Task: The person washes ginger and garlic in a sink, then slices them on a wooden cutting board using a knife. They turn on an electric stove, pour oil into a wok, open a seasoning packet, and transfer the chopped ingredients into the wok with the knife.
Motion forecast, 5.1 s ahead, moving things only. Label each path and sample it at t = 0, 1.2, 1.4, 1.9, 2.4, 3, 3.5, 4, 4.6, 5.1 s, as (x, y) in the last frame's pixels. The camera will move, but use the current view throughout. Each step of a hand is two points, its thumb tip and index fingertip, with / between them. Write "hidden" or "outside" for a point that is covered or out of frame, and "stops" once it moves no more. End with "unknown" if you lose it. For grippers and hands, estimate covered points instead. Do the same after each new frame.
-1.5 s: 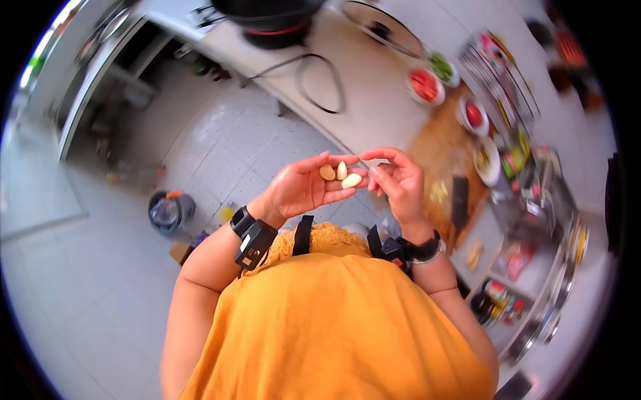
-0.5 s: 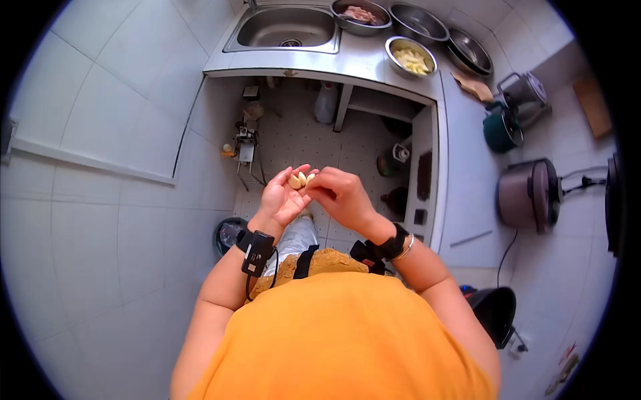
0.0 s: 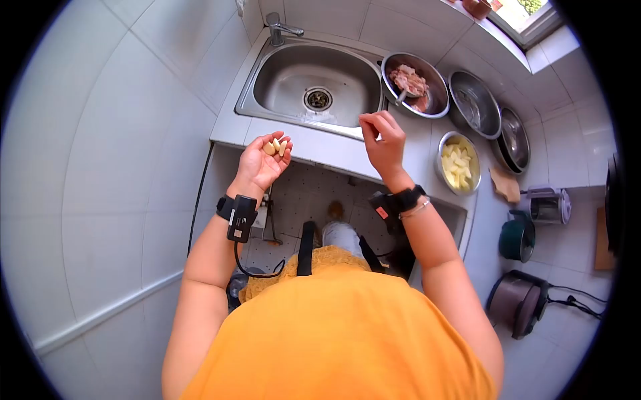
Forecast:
peeled garlic cloves: (275, 147) (309, 47) (306, 48) hidden hidden hidden hidden hidden hidden hidden
left hand: (266, 127)/(280, 126) (306, 39)/(313, 43) (307, 38)/(310, 43) (310, 54)/(312, 56) (284, 80)/(288, 77) (299, 92)/(302, 93) (303, 81)/(301, 83) (323, 80)/(325, 81) (396, 384)/(393, 383) outside
right hand: (362, 120)/(360, 114) (335, 102)/(332, 101) (334, 101)/(331, 100) (318, 70)/(312, 64) (293, 42)/(279, 21) (342, 102)/(334, 86) (380, 137)/(375, 128) (427, 278)/(432, 272) outside outside

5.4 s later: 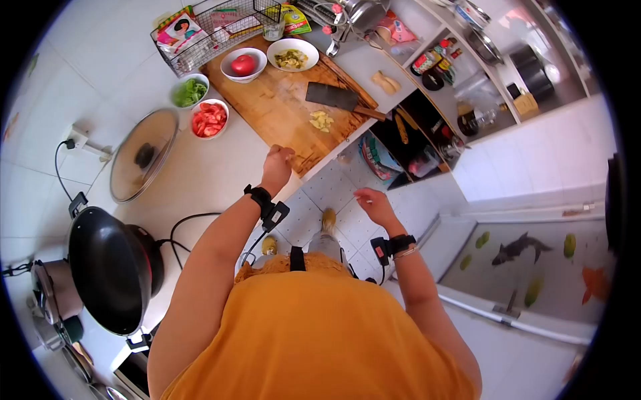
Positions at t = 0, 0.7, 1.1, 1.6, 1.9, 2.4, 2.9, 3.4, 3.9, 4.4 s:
peeled garlic cloves: hidden (289, 124) (291, 124) (303, 135) (304, 132) stops
cleaver with wooden handle: (333, 97) (331, 93) (331, 94) (331, 88) (315, 108) (307, 116) (303, 117) (310, 121) (311, 124) (307, 118)
left hand: (284, 159)/(294, 152) (293, 137)/(285, 125) (290, 127)/(290, 117) (308, 143)/(300, 133) (306, 139)/(300, 131) (309, 135)/(304, 125) (315, 133)/(312, 126) stops
right hand: (360, 199)/(357, 192) (362, 112)/(355, 98) (360, 112)/(353, 99) (359, 105)/(354, 91) (342, 123)/(341, 121) (331, 131)/(338, 128) (334, 129)/(329, 124) (344, 132)/(339, 126) (348, 135)/(340, 128) (339, 134)/(334, 126)

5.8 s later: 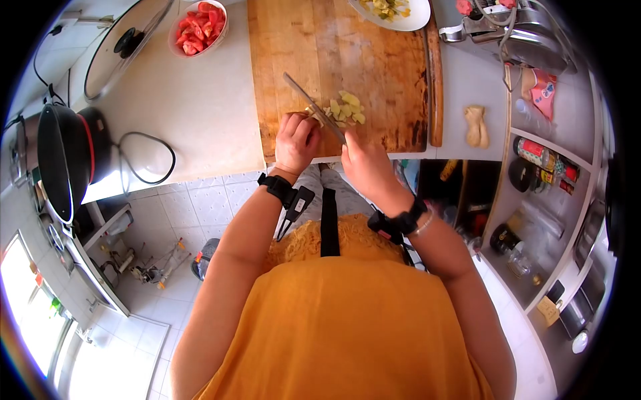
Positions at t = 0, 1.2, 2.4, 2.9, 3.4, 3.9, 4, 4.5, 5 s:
cleaver with wooden handle: (314, 106) (300, 105) (309, 110) (297, 104) (306, 111) (295, 103) (301, 95) (307, 107) (288, 97)
right hand: (346, 153)/(347, 138) (336, 145)/(334, 132) (343, 155)/(343, 133) (332, 143)/(333, 132) (343, 154)/(342, 135) (330, 138)/(331, 128) (333, 137)/(334, 125) (341, 147)/(343, 136) (331, 135)/(331, 125)

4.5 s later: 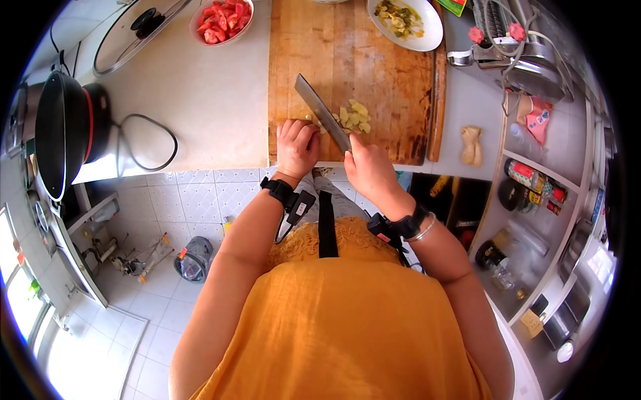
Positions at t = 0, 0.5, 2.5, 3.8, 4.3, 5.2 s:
peeled garlic cloves: (319, 123) (318, 120) (329, 120) (318, 118) (325, 123) (339, 125)
cleaver with wooden handle: (322, 111) (305, 100) (306, 106) (312, 101) (344, 107) (326, 160)
left hand: (316, 130)/(318, 126) (315, 131)/(317, 127) (311, 130)/(313, 127) (314, 127)/(315, 124) (328, 125)/(329, 117) (322, 141)/(328, 136)
right hand: (349, 154)/(352, 143) (341, 141)/(342, 131) (333, 145)/(337, 135) (339, 142)/(344, 126) (357, 145)/(360, 137) (368, 150)/(371, 153)

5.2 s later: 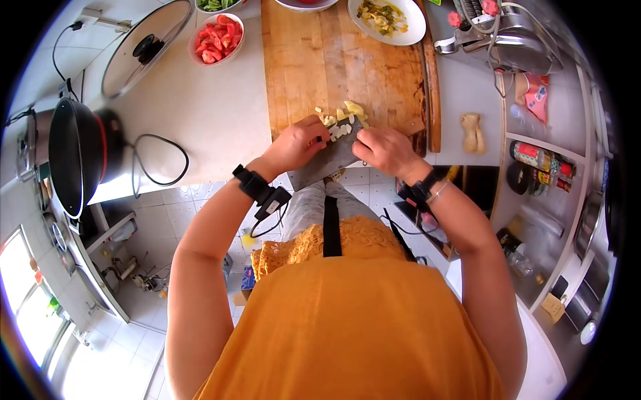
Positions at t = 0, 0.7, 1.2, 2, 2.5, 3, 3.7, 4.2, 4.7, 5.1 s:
peeled garlic cloves: (335, 126) (337, 121) (333, 121) (330, 119) (330, 119) (330, 119) (335, 122) (350, 112) (366, 102) (364, 98)
cleaver with wooden handle: (325, 160) (322, 162) (327, 155) (403, 117) (395, 99) (394, 98) (324, 128) (375, 114) (383, 139) (393, 142)
yellow ginger slices: (354, 111) (354, 111) (354, 111) (354, 111) (354, 111) (354, 111) (354, 111) (368, 108) (384, 105) (380, 105)
left hand: (321, 143)/(326, 137) (334, 127)/(340, 121) (327, 113)/(331, 109) (330, 131)/(333, 124) (336, 124)/(326, 100) (298, 127)/(295, 107) (284, 123)/(285, 113) (304, 121)/(309, 112) (322, 105)/(338, 94) (348, 108)/(382, 107)
right hand: (365, 146)/(368, 148) (353, 143)/(356, 144) (366, 151)/(366, 151) (426, 149)/(434, 146) (403, 135)/(415, 123) (417, 142)/(419, 116) (350, 159)/(350, 139) (391, 152)/(397, 135) (427, 156)/(420, 146) (434, 158)/(429, 150)

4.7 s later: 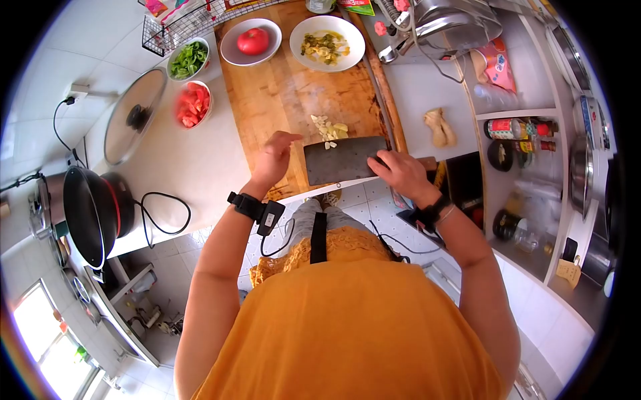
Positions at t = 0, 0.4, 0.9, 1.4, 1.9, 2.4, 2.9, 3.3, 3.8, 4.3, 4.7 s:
peeled garlic cloves: (324, 131) (324, 127) (327, 135) (337, 139) (333, 142) (328, 135) stops
cleaver with wooden handle: (346, 160) (356, 160) (371, 109) (358, 106) stops
white bowl of chopped tomatoes: (192, 105) (192, 105) (192, 105) (192, 105) (192, 105) (192, 105) (192, 105) (192, 104) (187, 119) stops
left hand: (284, 145)/(295, 132) (308, 142)/(336, 133) (306, 137)/(320, 121) (325, 136)/(338, 121) (318, 141)/(330, 129) (331, 162)/(351, 145) (225, 123)/(219, 117) (203, 113)/(202, 111) (242, 165)/(234, 140) (199, 285)/(199, 279) (188, 337)/(188, 333)
right hand: (385, 165)/(374, 159) (393, 164)/(386, 159) (386, 141)/(390, 126) (372, 140)/(372, 126) (357, 141)/(347, 131) (358, 127)/(351, 111) (409, 165)/(405, 161) (413, 180)/(410, 176) (394, 170)/(390, 163) (299, 198)/(294, 191) (184, 273)/(181, 269)

